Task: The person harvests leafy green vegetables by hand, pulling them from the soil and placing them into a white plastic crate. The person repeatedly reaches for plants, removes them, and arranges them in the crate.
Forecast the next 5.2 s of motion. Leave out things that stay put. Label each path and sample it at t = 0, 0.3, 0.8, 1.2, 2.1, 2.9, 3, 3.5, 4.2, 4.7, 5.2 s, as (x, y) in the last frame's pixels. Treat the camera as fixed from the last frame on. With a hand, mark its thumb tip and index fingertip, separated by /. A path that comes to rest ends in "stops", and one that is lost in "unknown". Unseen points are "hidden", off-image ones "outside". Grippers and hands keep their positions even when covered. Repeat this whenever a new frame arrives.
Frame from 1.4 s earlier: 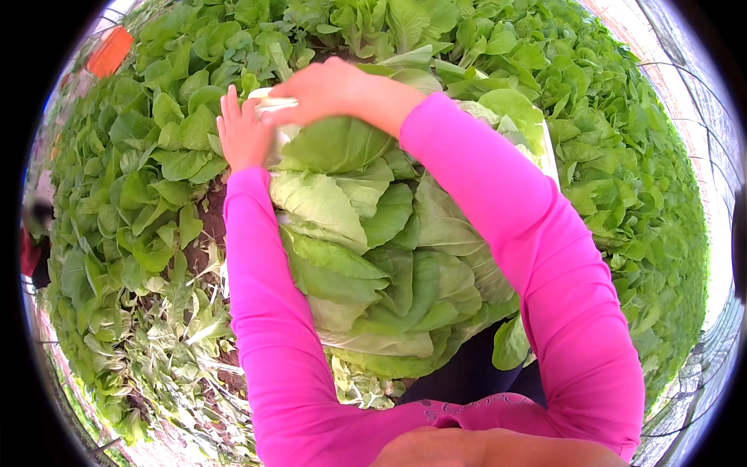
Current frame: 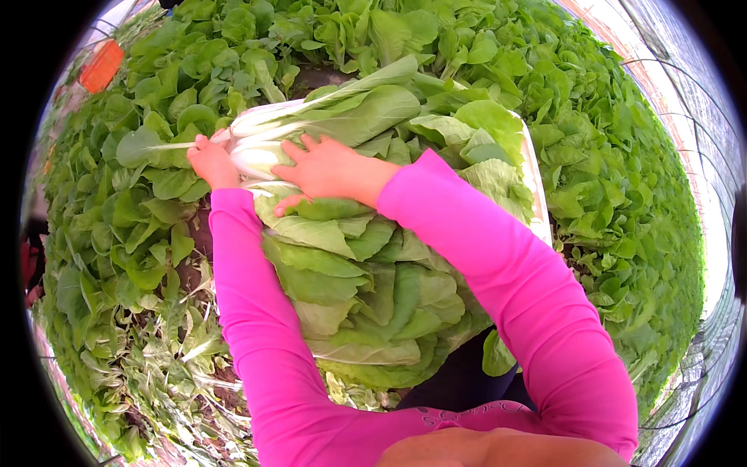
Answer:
small green leaf with thin white stem: (149, 147) (154, 182) hidden hidden hidden hidden hidden hidden hidden hidden hidden
bok choy head with broad pale leaves: (315, 313) (315, 313) (315, 313) (315, 313) (291, 315) (319, 264) (319, 259) (323, 244) (339, 270) stops
left hand: (197, 138)/(205, 139) (184, 156)/(194, 154) (71, 173)/(79, 147) (293, 261)/(264, 229) (223, 288)/(224, 251) (253, 297)/(251, 259) (255, 294)/(251, 255) (264, 250)/(246, 235) (325, 368)/(305, 333) (374, 315)/(392, 292) (369, 284)/(382, 263)
right hand: (281, 218)/(270, 164) (288, 183)/(275, 141) (293, 171)/(276, 143) (283, 169)/(271, 147) (347, 366)/(311, 340) (354, 344)/(315, 342) (355, 344)/(316, 341) (352, 337)/(323, 335) (375, 356)/(346, 335) (418, 335)/(417, 333) (405, 303)/(405, 301)

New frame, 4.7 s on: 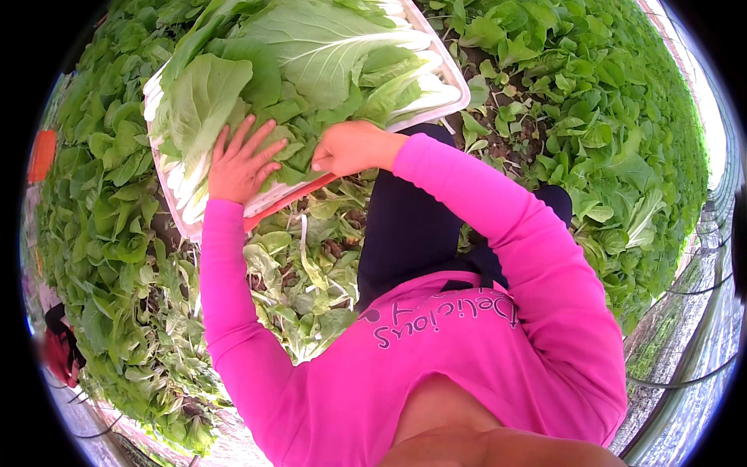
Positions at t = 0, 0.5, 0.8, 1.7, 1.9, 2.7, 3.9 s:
left hand: (279, 168)/(285, 140) (274, 147)/(278, 125) (273, 166)/(278, 140) (350, 140)/(365, 129) (343, 133)/(356, 121) (260, 117)/(238, 93) (337, 51)/(319, 28)
right hand: (323, 170)/(326, 171) (306, 147)/(309, 148) (326, 193)/(309, 184) (373, 113)/(365, 105) (371, 106)/(362, 96) (346, 106)/(321, 85) (445, 128)/(437, 105)

